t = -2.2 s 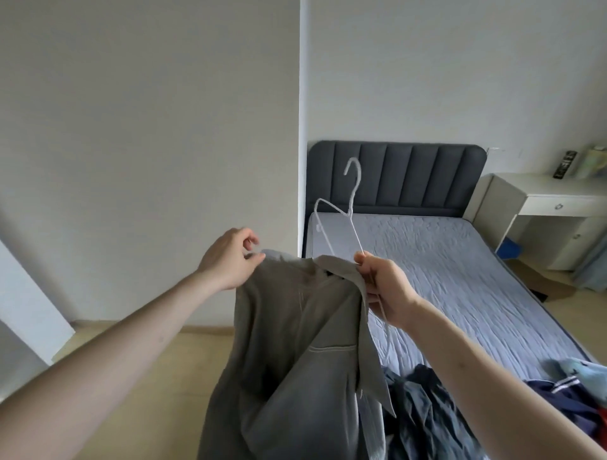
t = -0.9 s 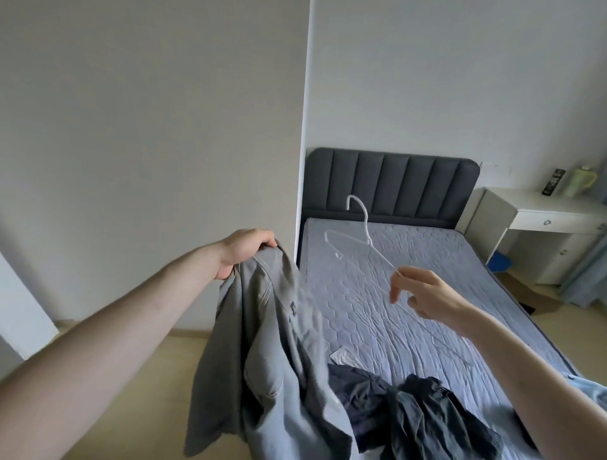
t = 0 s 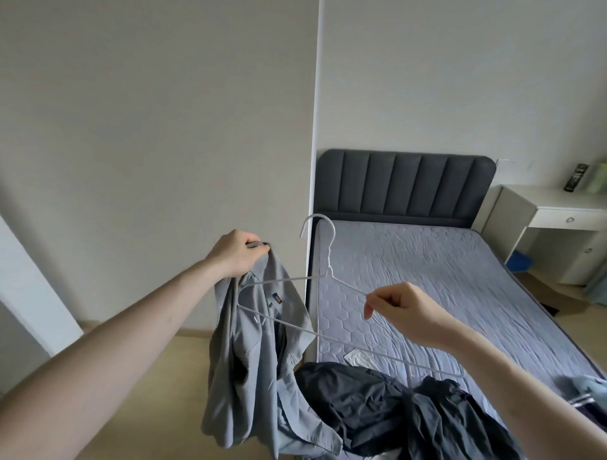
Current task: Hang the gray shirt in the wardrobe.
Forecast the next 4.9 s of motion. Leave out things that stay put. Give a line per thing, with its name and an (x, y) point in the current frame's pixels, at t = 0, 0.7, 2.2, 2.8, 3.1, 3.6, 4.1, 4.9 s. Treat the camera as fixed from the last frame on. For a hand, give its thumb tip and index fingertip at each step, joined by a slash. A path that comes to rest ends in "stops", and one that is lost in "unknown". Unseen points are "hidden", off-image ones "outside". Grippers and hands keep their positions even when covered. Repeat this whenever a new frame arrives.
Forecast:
gray button-up shirt: (261, 356) (284, 337) (286, 302) (308, 294) (297, 305) (269, 310) (264, 312) (293, 279)
white wire hanger: (332, 299) (336, 282) (356, 302) (369, 258) (358, 258) (368, 226) (309, 241) (289, 160)
left hand: (264, 245)/(249, 259) (320, 246)/(323, 256) (277, 171)/(282, 190) (312, 251)/(316, 258) (305, 217)/(301, 222) (302, 188)/(303, 192) (242, 197)/(250, 204) (231, 180)/(236, 187)
right hand: (370, 293)/(368, 317) (364, 289)/(358, 311) (388, 309)/(386, 330) (389, 275)/(383, 298) (380, 277)/(371, 293) (345, 333)/(352, 325) (382, 260)/(382, 271) (350, 207)/(350, 197)

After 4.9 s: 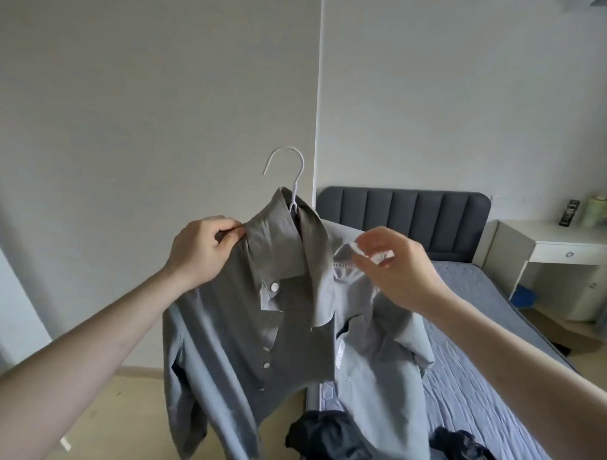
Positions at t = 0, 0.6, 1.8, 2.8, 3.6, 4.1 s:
gray button-up shirt: (299, 327) (280, 335) outside outside outside outside
white wire hanger: (294, 209) (296, 231) outside outside outside outside
left hand: (239, 228)/(243, 234) (242, 243)/(246, 250) outside outside outside outside
right hand: (354, 255)/(354, 246) (363, 267)/(375, 286) (23, 315)/(55, 322) outside outside outside

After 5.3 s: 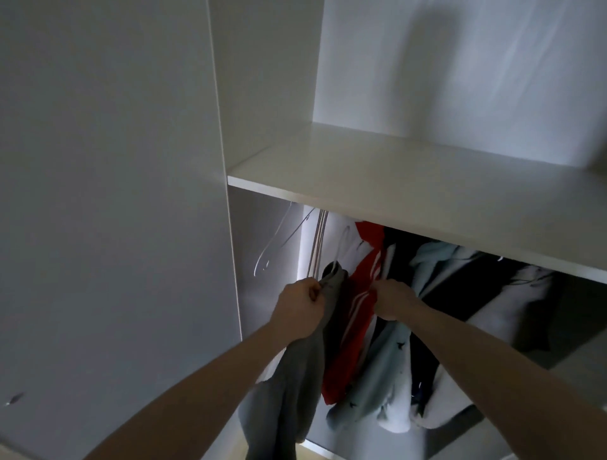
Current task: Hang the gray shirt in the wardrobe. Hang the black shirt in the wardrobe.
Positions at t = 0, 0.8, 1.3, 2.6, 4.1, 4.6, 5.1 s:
gray button-up shirt: (292, 375) (322, 328) (325, 324) (314, 326) (314, 326) (314, 326) hidden
white wire hanger: (336, 261) (358, 227) hidden hidden (367, 220) (367, 220) hidden
white wire hanger: (318, 242) (318, 242) (318, 242) (313, 254) (351, 383) outside hidden
red jacket with white stripes: (357, 313) (364, 304) (365, 306) (352, 298) (352, 298) (352, 298) hidden
left hand: (318, 292)/(319, 299) (357, 234)/(358, 245) (366, 241)/(366, 247) (304, 254)/(305, 262) (298, 313)/(302, 291) outside unknown
right hand: (377, 304)/(375, 303) (382, 299)/(380, 303) (382, 298)/(370, 284) (311, 253)/(310, 258) outside unknown

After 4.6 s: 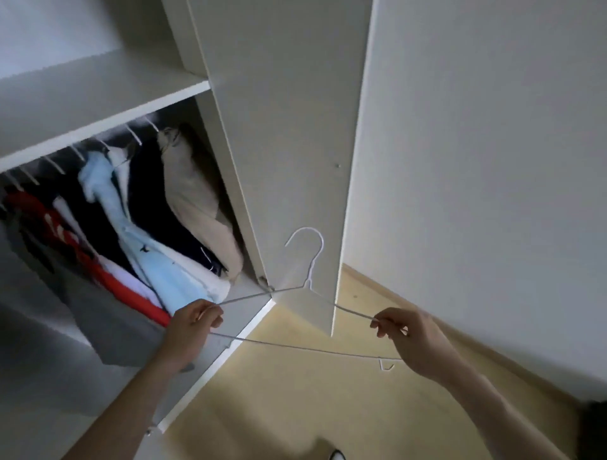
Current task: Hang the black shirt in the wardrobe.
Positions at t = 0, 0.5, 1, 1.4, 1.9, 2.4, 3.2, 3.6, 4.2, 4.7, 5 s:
white wire hanger: (305, 311) outside outside hidden hidden hidden hidden hidden hidden hidden hidden
left hand: (218, 310)/(221, 320) (367, 376)/(364, 391) outside outside outside outside outside outside unknown
right hand: (385, 321)/(375, 332) outside outside unknown

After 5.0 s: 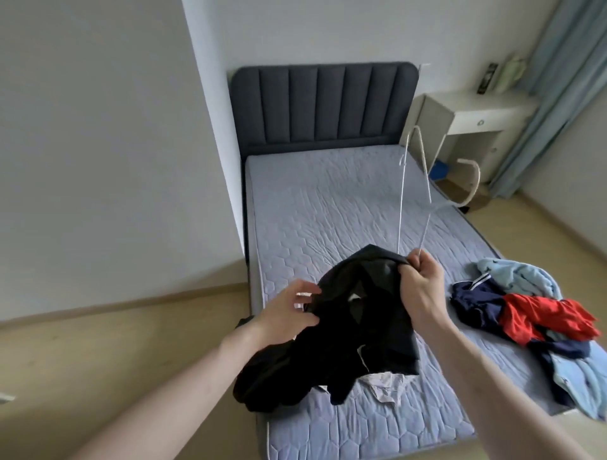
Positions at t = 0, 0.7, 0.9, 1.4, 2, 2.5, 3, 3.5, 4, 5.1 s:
white wire hanger: (419, 213) (446, 188) (438, 193) (359, 101) (354, 118) (303, 84) (308, 88) (352, 119) (400, 111) (349, 111)
black shirt: (341, 332) (298, 288) (287, 283) (316, 292) (298, 282) (284, 315) (285, 301) (267, 292) (279, 269) (315, 271)
left hand: (317, 318)/(321, 294) (247, 225)/(256, 227) (266, 183)/(265, 199) (275, 280)/(279, 274) (240, 187)/(246, 198) (277, 278)/(282, 255) (232, 289)/(228, 284) (182, 218)/(182, 231) (150, 209)/(152, 220) (300, 266)/(292, 283)
right hand: (403, 274)/(414, 269) (447, 236)/(453, 230) (439, 240)/(439, 232) (370, 158)/(361, 146) (397, 178)/(397, 166) (329, 150)/(332, 137) (344, 156)/(343, 143) (382, 167)/(379, 164) (405, 139)/(394, 147) (322, 144)/(357, 145)

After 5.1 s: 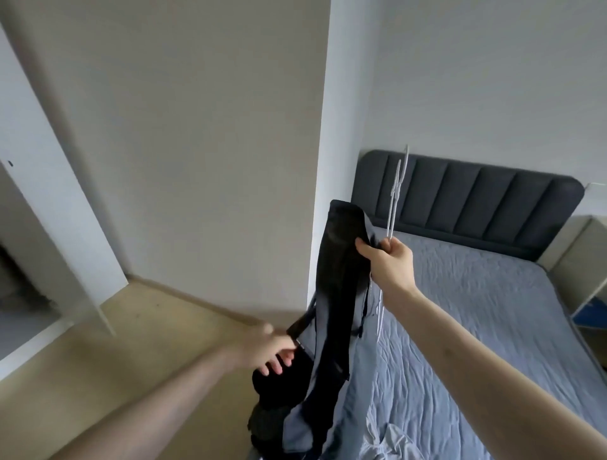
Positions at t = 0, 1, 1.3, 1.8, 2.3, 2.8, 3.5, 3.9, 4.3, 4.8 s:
white wire hanger: (392, 223) (442, 246) (427, 246) (378, 268) (364, 256) (364, 263) (388, 254) (397, 250) (405, 230) (332, 230)
black shirt: (327, 356) (313, 323) (302, 327) (254, 337) (270, 315) (298, 307) (324, 300) (329, 306) (314, 294) (320, 281)
left hand: (299, 341)/(289, 354) (252, 218)/(258, 218) (257, 209)/(251, 219) (266, 229)/(252, 234) (269, 199)/(256, 199) (332, 211)/(317, 226) (339, 213)/(335, 198) (344, 212)/(329, 205) (344, 183)/(321, 178) (277, 192)/(250, 190)
right hand: (359, 242)/(389, 254) (411, 261)/(441, 273) (409, 259)/(422, 271) (410, 266)/(396, 279) (400, 256)/(387, 268) (382, 264)/(373, 281) (403, 256)/(395, 266) (474, 290)/(446, 287) (353, 319)/(369, 296) (434, 206)/(431, 204)

